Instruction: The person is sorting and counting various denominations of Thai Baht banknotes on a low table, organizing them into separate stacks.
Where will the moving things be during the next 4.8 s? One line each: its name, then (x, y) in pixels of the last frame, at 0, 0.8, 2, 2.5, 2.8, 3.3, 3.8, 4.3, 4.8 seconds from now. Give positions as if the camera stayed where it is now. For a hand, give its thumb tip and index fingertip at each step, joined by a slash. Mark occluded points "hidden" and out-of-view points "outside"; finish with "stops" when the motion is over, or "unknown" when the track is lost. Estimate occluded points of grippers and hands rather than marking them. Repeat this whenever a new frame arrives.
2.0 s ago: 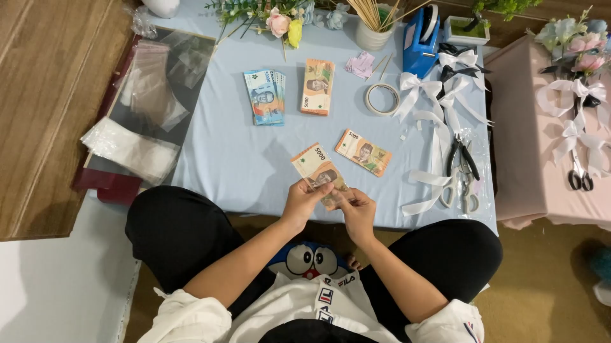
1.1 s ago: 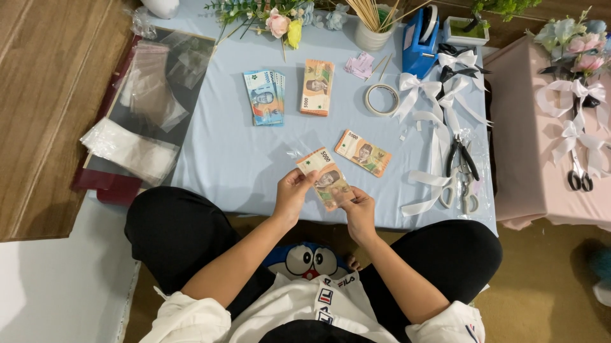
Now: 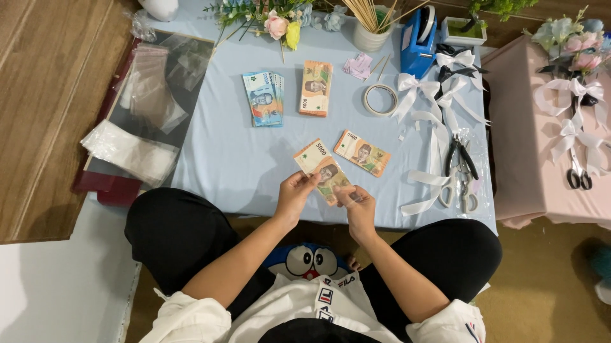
orange 5000 banknote in clear sleeve: (324, 172) (321, 172) (320, 167) (322, 173) (302, 129) (329, 175) (327, 178) (332, 181) (332, 181)
left hand: (325, 170)/(321, 180) (323, 172)/(323, 177) (324, 172)/(319, 169) (297, 166)/(295, 162) (277, 146)/(277, 147) (319, 198)/(317, 203) (310, 206)/(309, 212) stops
right hand: (334, 187)/(340, 199) (333, 187)/(340, 200) (332, 186)/(337, 196) (340, 186)/(344, 184) (373, 171)/(374, 164) (333, 201)/(322, 198) (332, 190)/(322, 185) (325, 199)/(312, 194) (318, 198)/(311, 191)

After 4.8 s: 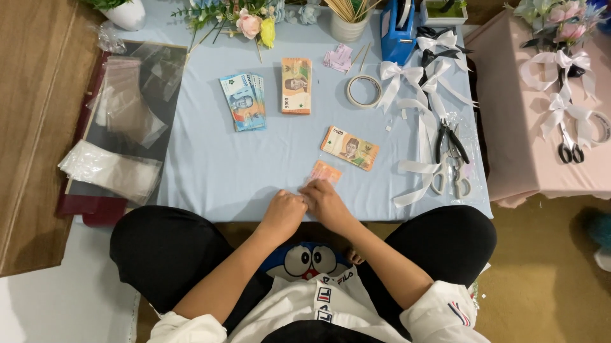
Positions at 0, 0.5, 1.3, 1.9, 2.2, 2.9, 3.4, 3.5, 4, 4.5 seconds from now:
orange 5000 banknote in clear sleeve: (321, 181) (313, 190) (318, 188) (320, 188) (320, 188) (308, 185) (317, 194) (318, 195) (321, 184) (320, 181)
left hand: (297, 207)/(297, 216) (300, 205)/(299, 213) (308, 204)/(307, 197) (307, 208)/(314, 182) (306, 209)/(314, 180) (308, 174)/(311, 162) (316, 182)/(304, 164) (314, 184)/(303, 166) (311, 183)/(314, 176) (309, 181)/(308, 180)
right hand: (308, 199)/(300, 193) (320, 180)/(312, 174) (330, 187)/(331, 174) (334, 176)/(356, 167) (334, 176)/(345, 170) (318, 189)/(327, 176) (325, 186)/(324, 184) (324, 187)/(323, 183) (331, 184)/(334, 175) (333, 181)/(338, 181)

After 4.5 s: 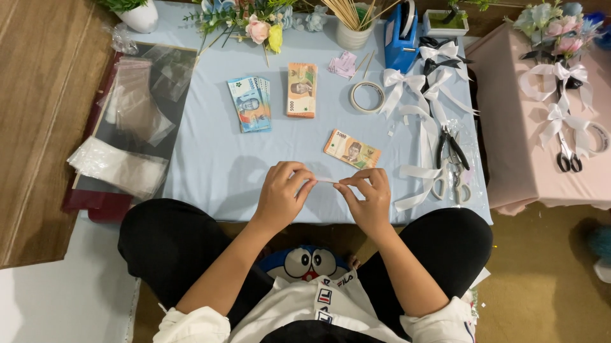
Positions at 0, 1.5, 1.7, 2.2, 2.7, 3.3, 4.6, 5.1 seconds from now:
orange 5000 banknote in clear sleeve: (325, 180) (302, 87) stops
clear plastic sleeve: hidden hidden hidden hidden (132, 92) (132, 93) (311, 178) (320, 188)
left hand: (314, 180)/(313, 179) (291, 74)/(287, 73) (288, 72)/(277, 66) (188, 124)/(172, 116) (166, 136)/(153, 124) (130, 116)/(128, 112) (301, 164)/(302, 169) (314, 188)/(316, 183)
right hand: (337, 181)/(342, 181) (343, 192)/(354, 180) (344, 191)/(354, 179) (367, 164)/(379, 150) (357, 170)/(375, 153) (357, 169)/(375, 153) (328, 185)/(328, 170) (331, 184)/(334, 166)

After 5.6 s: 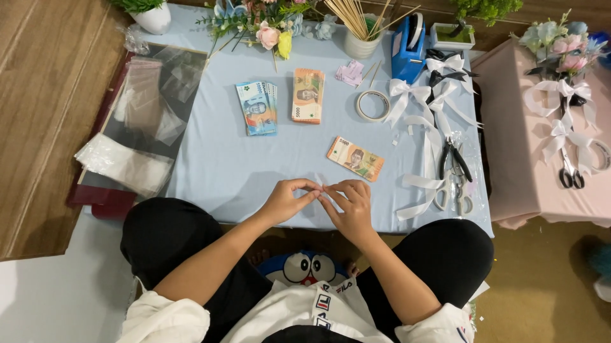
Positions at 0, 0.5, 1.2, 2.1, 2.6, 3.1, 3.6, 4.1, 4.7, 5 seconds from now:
clear plastic sleeve: (321, 192) (327, 193) (324, 191) (329, 194) (324, 191) (320, 191) (307, 191) (303, 187) (287, 173) (282, 166)
orange 5000 banknote: (355, 158) (355, 158) (355, 158) (355, 158) (355, 158) (355, 158) (355, 158) (354, 158) (348, 158) (323, 181)
left hand: (319, 193)/(323, 191) (319, 193)/(320, 180) (316, 188)/(321, 185) (317, 195)/(322, 191) (303, 191)/(303, 186) (311, 178)/(325, 198) (309, 181)/(314, 173) (307, 182)/(302, 161) (290, 159)/(285, 149) (281, 151)/(277, 144)
right hand: (321, 195)/(323, 188) (331, 189)/(341, 169) (331, 192)/(333, 179) (352, 176)/(352, 177) (361, 176)/(356, 179) (345, 185)/(343, 185) (314, 209)/(315, 199) (364, 165)/(374, 152) (360, 164)/(364, 161) (336, 183)/(338, 183)

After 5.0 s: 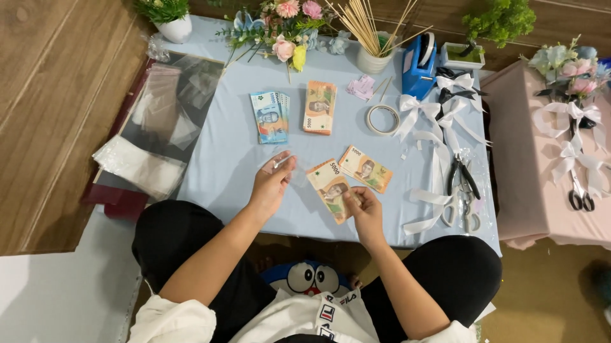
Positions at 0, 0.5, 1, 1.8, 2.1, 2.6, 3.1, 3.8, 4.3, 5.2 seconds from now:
clear plastic sleeve: (292, 174) (298, 177) (299, 176) (307, 183) (308, 182) (313, 187) (322, 191) (322, 190) (323, 194) (328, 201)
orange 5000 banknote: (332, 191) (323, 194) (321, 196) (324, 195) (325, 195) (326, 194) (329, 192) (329, 189) (328, 195) (331, 204)
left hand: (293, 159)/(289, 153) (298, 162)/(295, 153) (302, 165)/(298, 154) (313, 176)/(309, 161) (314, 174)/(308, 158) (318, 179)/(314, 166) (327, 188)/(323, 175) (325, 183)/(321, 171) (330, 190)/(328, 176) (331, 187)/(330, 185)
right hand: (345, 193)/(347, 193) (336, 198)/(337, 197) (333, 198)/(333, 193) (333, 198)/(335, 191) (335, 197)/(336, 189) (337, 199)/(341, 185) (337, 192)/(340, 190) (338, 194)/(337, 196) (334, 199)/(335, 195) (333, 195)/(348, 188)

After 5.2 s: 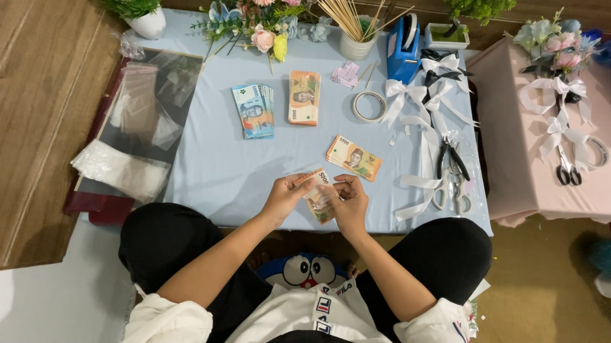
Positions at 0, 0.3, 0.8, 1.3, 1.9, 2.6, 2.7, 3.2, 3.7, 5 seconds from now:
clear plastic sleeve: (317, 193) (315, 189) (312, 188) (310, 182) (312, 185) (309, 178) (311, 177) (312, 175) (318, 176) (310, 171)
orange 5000 banknote: (320, 196) (317, 191) (314, 190) (312, 183) (314, 187) (311, 179) (313, 178) (314, 176) (320, 177) (311, 172)
left hand: (318, 179)/(319, 177) (313, 175)/(314, 177) (319, 179)/(317, 183) (313, 171)/(310, 181) (317, 177)/(312, 175) (315, 175)/(314, 174) (316, 177)/(318, 177) (324, 183)/(320, 185) (318, 180)/(314, 179) (310, 181)/(308, 184)
right hand: (322, 187)/(337, 179) (316, 189)/(329, 182) (318, 187)/(323, 186) (321, 192)/(327, 188) (326, 192)/(330, 186) (324, 188)/(327, 195) (325, 188)/(330, 195) (322, 185)/(328, 202) (321, 189)/(332, 201) (323, 185)/(329, 197)

